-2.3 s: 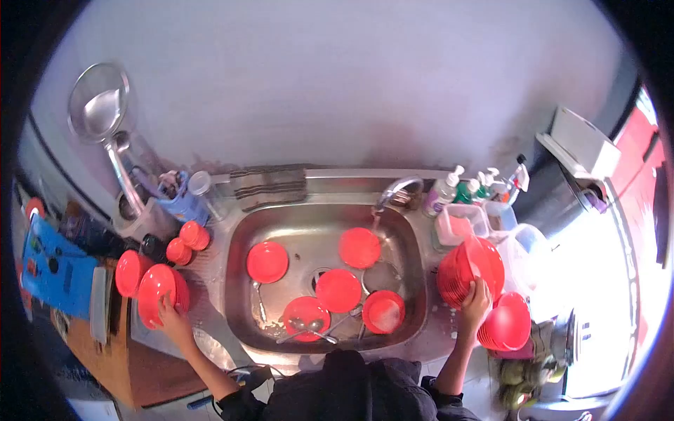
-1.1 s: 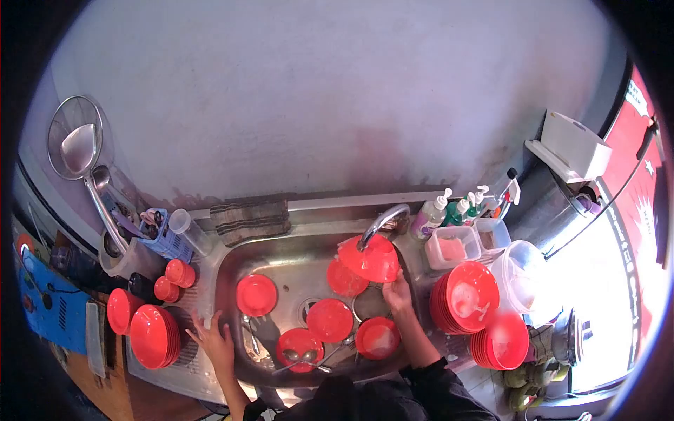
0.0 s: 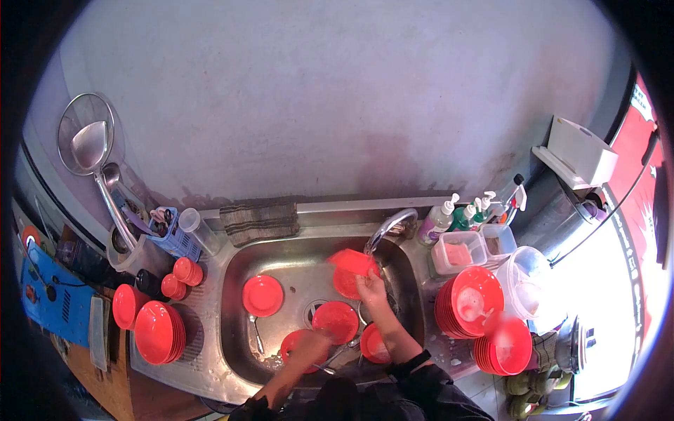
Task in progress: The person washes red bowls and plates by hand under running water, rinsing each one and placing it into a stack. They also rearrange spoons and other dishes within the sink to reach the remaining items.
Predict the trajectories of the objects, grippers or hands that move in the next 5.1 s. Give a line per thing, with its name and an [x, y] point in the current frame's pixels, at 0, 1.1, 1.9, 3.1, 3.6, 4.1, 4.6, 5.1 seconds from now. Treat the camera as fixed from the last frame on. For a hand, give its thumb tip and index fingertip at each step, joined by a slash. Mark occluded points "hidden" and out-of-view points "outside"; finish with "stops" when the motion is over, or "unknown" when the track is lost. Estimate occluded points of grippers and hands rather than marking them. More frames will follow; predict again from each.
red bowl: [355, 263] [362, 288] [357, 272] [364, 273] [356, 285] [343, 324] [199, 308] [153, 333]
left hand: [325, 341]/[328, 338] [334, 283]/[342, 282] [343, 304]/[350, 292] [320, 301]/[335, 300] [319, 308]/[335, 308] [320, 322]/[317, 312] [198, 337]/[181, 327] [151, 354]/[150, 349]
right hand: [370, 268]/[364, 262] [397, 289]/[377, 283] [376, 287]/[372, 279] [380, 288]/[388, 270] [372, 302]/[376, 286] [377, 329]/[373, 308] [458, 325]/[467, 312] [466, 323]/[468, 314]

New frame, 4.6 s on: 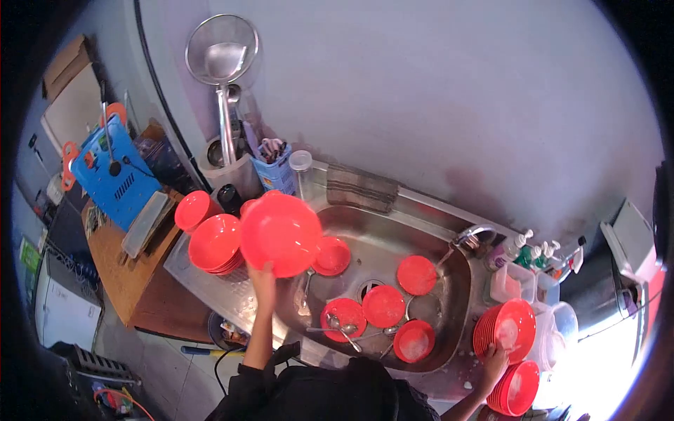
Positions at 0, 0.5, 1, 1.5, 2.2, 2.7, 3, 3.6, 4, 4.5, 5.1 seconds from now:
red bowl: [280, 236] [215, 241] stops
red bowl: [514, 330] [515, 330] [459, 293] [436, 268] [443, 266] [422, 273] [427, 268] [431, 267] [441, 265] [428, 267] [444, 267]
left hand: [267, 259]/[253, 245] [204, 257]/[203, 253] [238, 252]/[221, 256] [325, 275]/[320, 259] [326, 284]/[325, 270] [327, 285]/[328, 275] [331, 289]/[331, 279] [404, 273]/[408, 275] [417, 271]/[417, 252] [407, 254]/[409, 240] [423, 275]/[422, 258]
right hand: [491, 346]/[502, 338] [499, 344]/[504, 338] [459, 335]/[457, 325] [455, 271]/[455, 264] [467, 283]/[454, 270] [446, 274]/[437, 267] [447, 278]/[442, 272] [421, 291]/[421, 281] [442, 301]/[442, 288] [484, 325]/[497, 311] [490, 338]/[497, 328]

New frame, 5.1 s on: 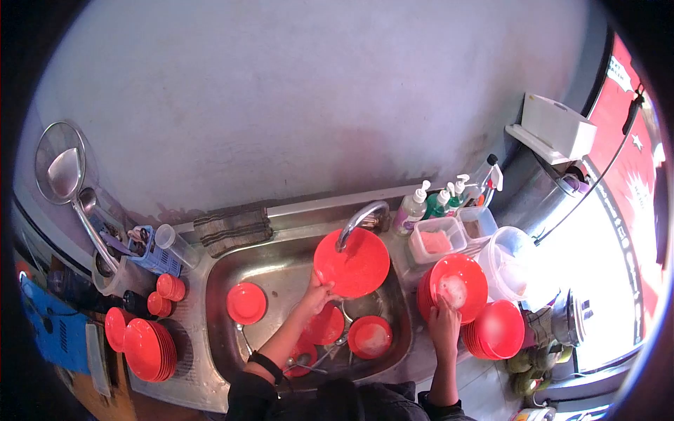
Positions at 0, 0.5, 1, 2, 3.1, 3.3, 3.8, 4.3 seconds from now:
red bowl: [352, 263] [319, 273] [186, 314] [141, 351] stops
red bowl: [458, 288] [457, 289] [459, 291] [390, 291] [337, 268] [338, 268] [341, 274] [326, 271]
left hand: [333, 282]/[325, 266] [294, 291]/[293, 267] [182, 346]/[165, 339] [149, 371]/[149, 380] [296, 315]/[292, 302] [310, 302]/[307, 291] [322, 287]/[323, 277] [314, 306]/[322, 293]
right hand: [436, 309]/[440, 296] [435, 307]/[437, 299] [433, 305]/[439, 302] [402, 331]/[402, 325] [365, 260]/[350, 258] [372, 260]/[354, 256] [371, 263]/[358, 262] [351, 276]/[349, 263]

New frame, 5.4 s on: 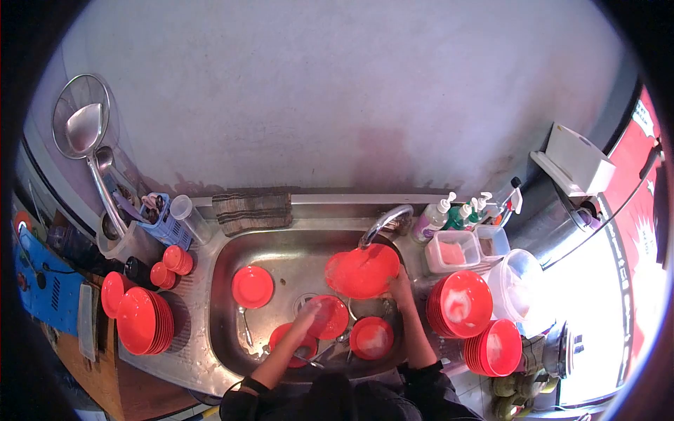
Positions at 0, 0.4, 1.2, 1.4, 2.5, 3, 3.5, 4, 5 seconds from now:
red bowl: [366, 270] [360, 267] [331, 307] [332, 310] [330, 312] [218, 307] [337, 304] [367, 270] [325, 317]
left hand: [318, 303]/[320, 301] [318, 305]/[322, 304] [320, 308]/[316, 298] [319, 309]/[319, 304] [304, 311]/[304, 302] [203, 328]/[198, 313] [309, 318]/[314, 302] [286, 332]/[266, 307] [304, 324]/[307, 314]
right hand: [387, 278]/[390, 260] [380, 277]/[385, 260] [364, 308]/[362, 292] [370, 310]/[367, 296] [397, 320]/[400, 307] [450, 330]/[453, 322] [368, 301]/[356, 295] [392, 283]/[386, 275] [357, 311]/[354, 308]

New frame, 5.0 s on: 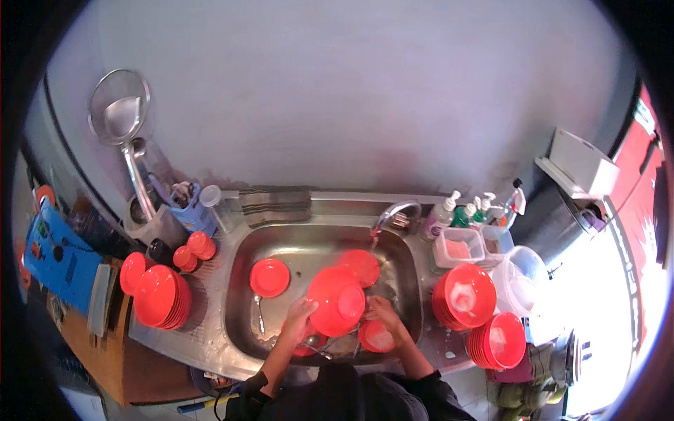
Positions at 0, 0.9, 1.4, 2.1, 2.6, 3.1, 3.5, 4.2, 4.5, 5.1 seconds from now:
red bowl: [336, 301] [152, 297] stops
red bowl: [470, 295] [471, 295] [470, 295] [369, 277] [373, 253] [374, 256] [378, 262] [358, 264] [360, 261] [359, 255]
left hand: [316, 302]/[320, 294] [164, 310]/[158, 305] [167, 305]/[151, 301] [155, 311]/[141, 324] [167, 315]/[151, 320] [332, 274]/[330, 259] [361, 277]/[357, 259] [333, 275]/[336, 272] [337, 282]/[345, 275] [326, 280]/[319, 267]
right hand: [367, 299]/[364, 298] [453, 319]/[456, 309] [459, 319]/[461, 313] [387, 292]/[385, 288] [400, 255]/[389, 248] [403, 257]/[388, 249] [406, 262]/[385, 257] [388, 251]/[378, 250] [394, 249]/[376, 254] [377, 269]/[384, 246]

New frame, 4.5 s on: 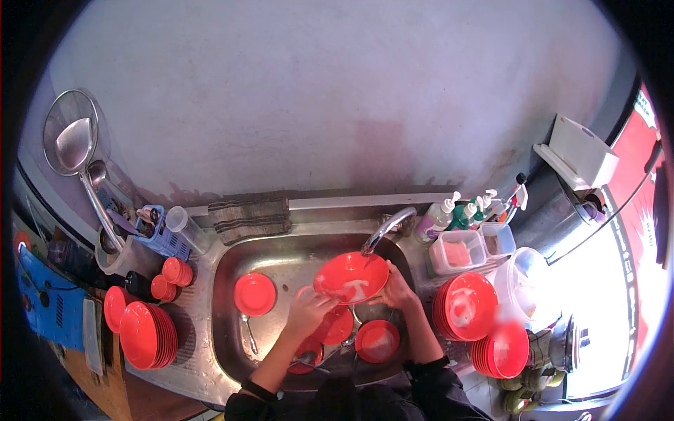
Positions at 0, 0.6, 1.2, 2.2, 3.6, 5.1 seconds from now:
red bowl: [351, 278] [349, 269] [362, 270] [359, 270] [205, 310] [144, 322]
left hand: [328, 308]/[335, 300] [315, 302]/[305, 287] [314, 308]/[317, 304] [310, 316]/[316, 313] [202, 333]/[184, 319] [131, 342]/[113, 337]
right hand: [388, 262]/[367, 267] [371, 286]/[376, 258] [379, 280]/[386, 259] [373, 290]/[372, 272] [448, 331]/[457, 315] [467, 331]/[470, 324]

